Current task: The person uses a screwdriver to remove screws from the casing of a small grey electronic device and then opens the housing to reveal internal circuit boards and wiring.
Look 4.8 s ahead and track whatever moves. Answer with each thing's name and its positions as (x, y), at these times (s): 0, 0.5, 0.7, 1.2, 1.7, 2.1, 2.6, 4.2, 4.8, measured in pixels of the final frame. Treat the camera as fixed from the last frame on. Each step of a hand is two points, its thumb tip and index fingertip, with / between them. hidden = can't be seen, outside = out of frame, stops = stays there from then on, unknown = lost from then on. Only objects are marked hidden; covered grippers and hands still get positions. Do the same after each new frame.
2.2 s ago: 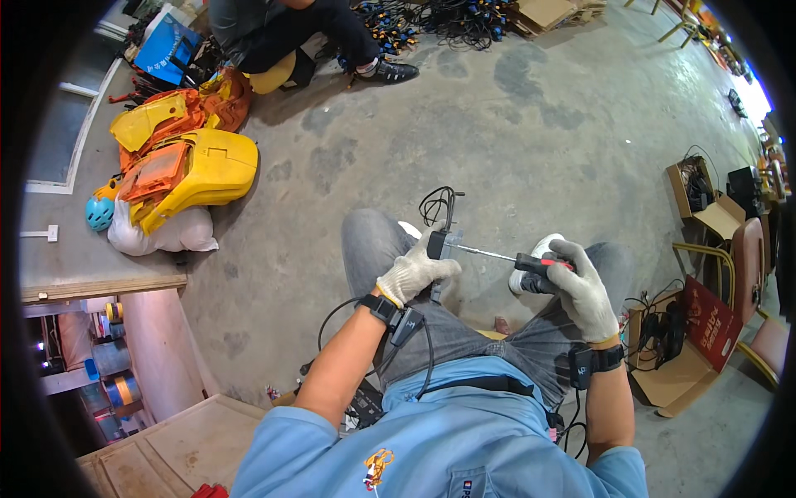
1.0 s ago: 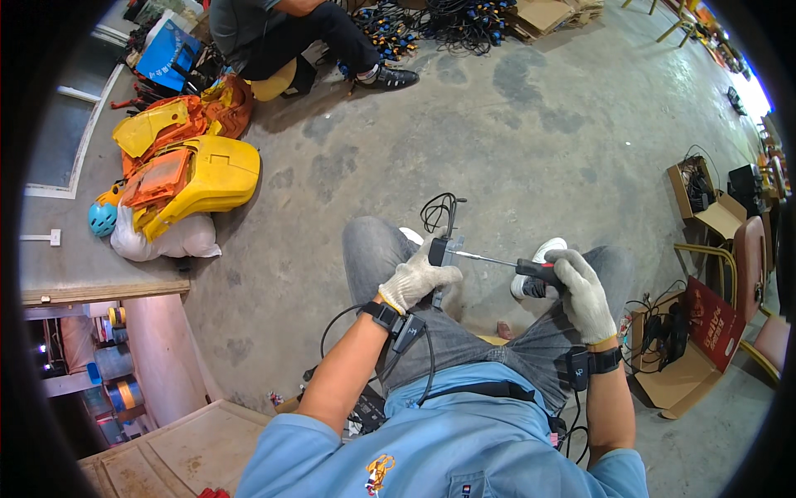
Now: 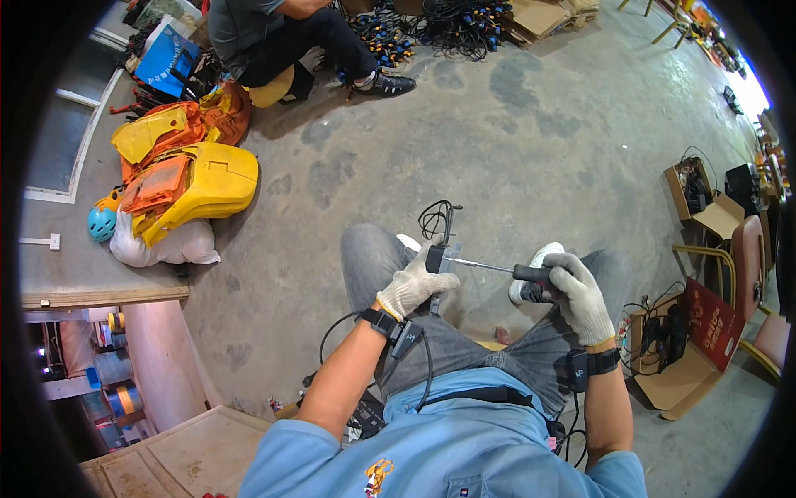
screwdriver with black and red handle: (515, 271) (516, 272) (516, 273) (515, 273) (516, 270) (517, 272) (517, 272) (483, 243) (478, 248)
left hand: (456, 281)/(452, 253) (456, 281)/(451, 250) (455, 283)/(450, 251) (453, 281)/(447, 246) (456, 284)/(448, 249) (455, 284)/(442, 244) (456, 281)/(449, 245) (464, 281)/(445, 240) (467, 284)/(447, 237)
right hand: (555, 272)/(544, 264) (561, 265)/(543, 268) (556, 268)/(542, 266) (552, 272)/(541, 270) (554, 267)/(544, 261) (558, 265)/(546, 260) (553, 272)/(542, 267) (459, 261)/(468, 265) (462, 263)/(468, 277)

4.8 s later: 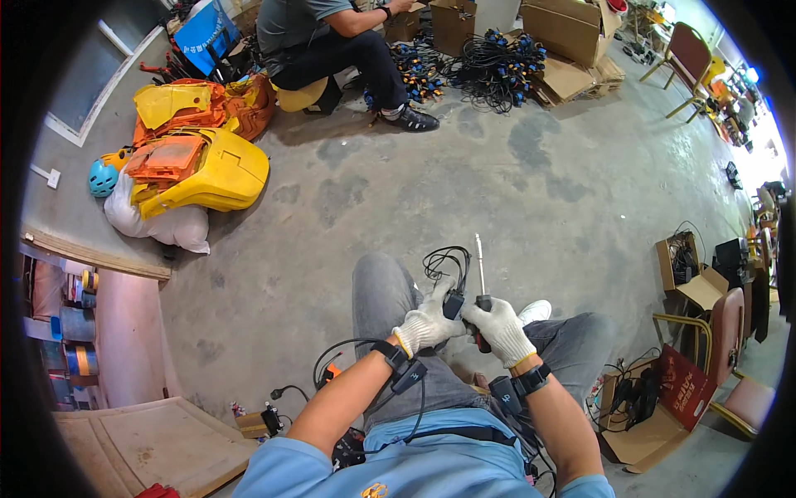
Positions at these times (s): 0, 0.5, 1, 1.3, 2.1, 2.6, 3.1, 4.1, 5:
grey and black electronic device with cable: (453, 306) (447, 297) (447, 301) (447, 304) (441, 302) (436, 301) (439, 306) (441, 313) (440, 319)
screwdriver with black and red handle: (483, 296) (507, 300) (519, 308) (524, 308) (534, 304) (534, 295) (543, 307) (510, 346) (508, 352)
left hand: (465, 328)/(451, 280) (467, 319)/(444, 280) (443, 276)/(456, 281) (436, 272)/(455, 277) (425, 265)/(459, 283) (410, 261)/(453, 282) (423, 269)/(456, 294) (435, 281)/(457, 297) (451, 302)/(457, 300)
right hand: (466, 308)/(468, 322) (491, 312)/(493, 320) (504, 317)/(505, 325) (508, 315)/(511, 322) (517, 307)/(518, 314) (525, 304)/(526, 308) (552, 332)/(551, 313) (536, 366)/(520, 344) (528, 372)/(515, 358)

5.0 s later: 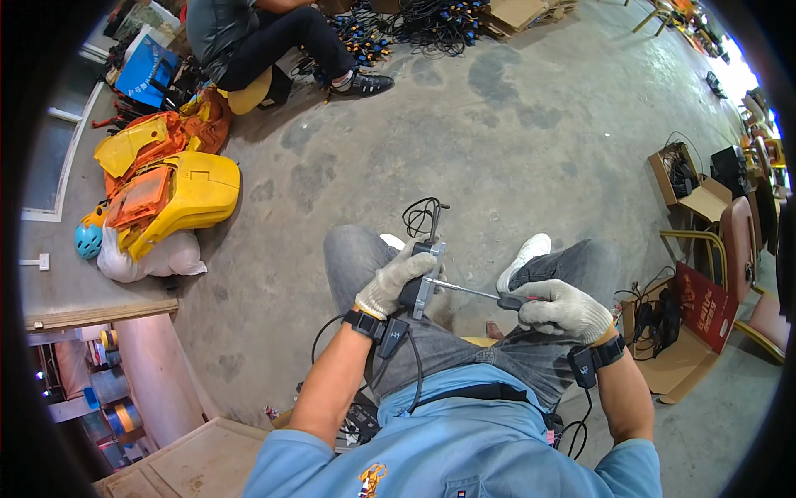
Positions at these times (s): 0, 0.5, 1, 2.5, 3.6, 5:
right hand: (525, 318)/(512, 304) (530, 296)/(514, 291) (522, 300)/(516, 282) (506, 315)/(507, 290) (515, 317)/(510, 319) (541, 289)/(524, 295)

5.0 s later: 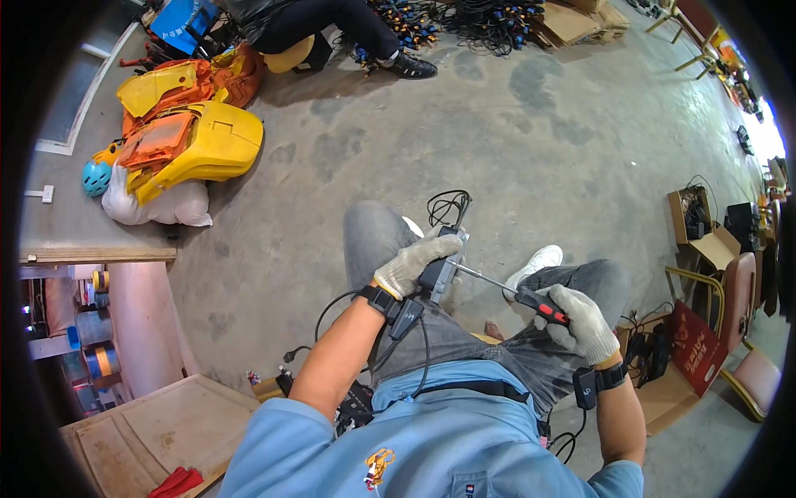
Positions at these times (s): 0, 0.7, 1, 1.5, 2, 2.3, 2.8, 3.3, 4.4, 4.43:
screwdriver with black and red handle: (516, 293) (519, 286) stops
right hand: (555, 296)/(536, 299) (555, 286)/(543, 286) (557, 285)/(550, 275) (558, 282)/(552, 272) (562, 276)/(552, 268) (552, 282)/(544, 278) stops

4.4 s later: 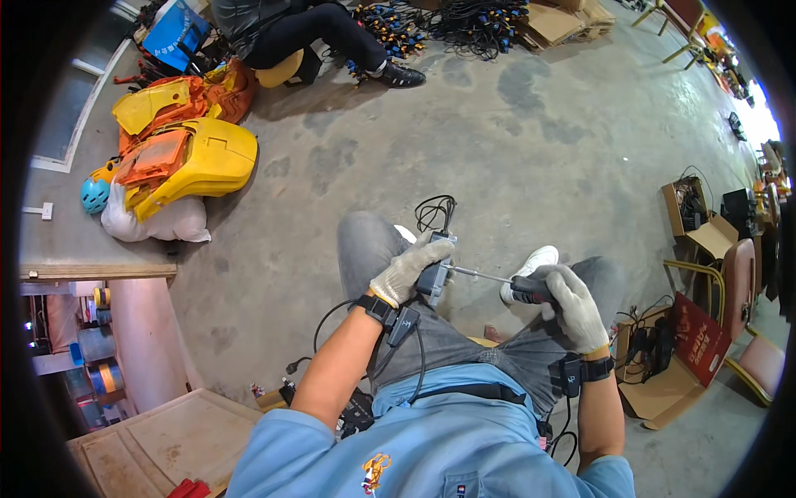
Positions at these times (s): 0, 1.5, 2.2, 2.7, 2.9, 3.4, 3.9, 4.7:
grey and black electronic device with cable: (434, 269) (435, 270) (435, 270) (434, 269) (435, 268) (435, 270) (441, 267) (452, 261)
screwdriver with black and red handle: (514, 283) (514, 283) (515, 281) (514, 284) (517, 281) (527, 276) (535, 242) (491, 246)
left hand: (446, 245)/(448, 244) (447, 247)/(447, 245) (446, 247)/(447, 244) (446, 247)/(447, 243) (446, 247)/(447, 244) (447, 246)/(448, 247) (453, 243)/(453, 237) (471, 241)/(459, 225)
right hand: (551, 281)/(539, 277) (550, 281)/(541, 277) (550, 280)/(539, 279) (550, 283)/(538, 284) (550, 284)/(540, 277) (564, 279)/(552, 271) (511, 269)/(510, 262) (466, 261)/(473, 274)

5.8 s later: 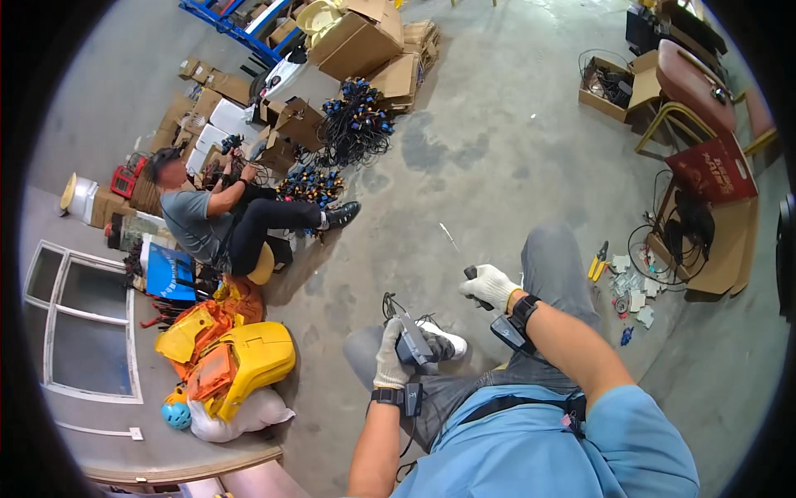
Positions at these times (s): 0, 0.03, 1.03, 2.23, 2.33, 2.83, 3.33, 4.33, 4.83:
grey and black electronic device with cable: (412, 341) (412, 343) (423, 352) (418, 348) (420, 346) (420, 356) (421, 353) (411, 350) (410, 352)
screwdriver with black and red handle: (469, 270) (467, 270) (499, 284) (489, 274) (495, 270) (493, 277) (497, 279) (482, 281) (464, 284)
left hand: (392, 322)/(410, 322) (391, 322)/(410, 322) (401, 336)/(424, 332) (393, 334)/(420, 330) (396, 333)/(422, 329) (394, 343)/(420, 331) (396, 342)/(423, 329) (387, 345)/(417, 329) (389, 344)/(413, 333)
right hand: (463, 290)/(469, 294) (462, 291)/(468, 294) (496, 299)/(502, 300) (484, 291)/(491, 295) (490, 288)/(499, 290) (491, 293)/(498, 294) (493, 295)/(502, 295) (489, 291)/(490, 289) (479, 299)/(473, 291)

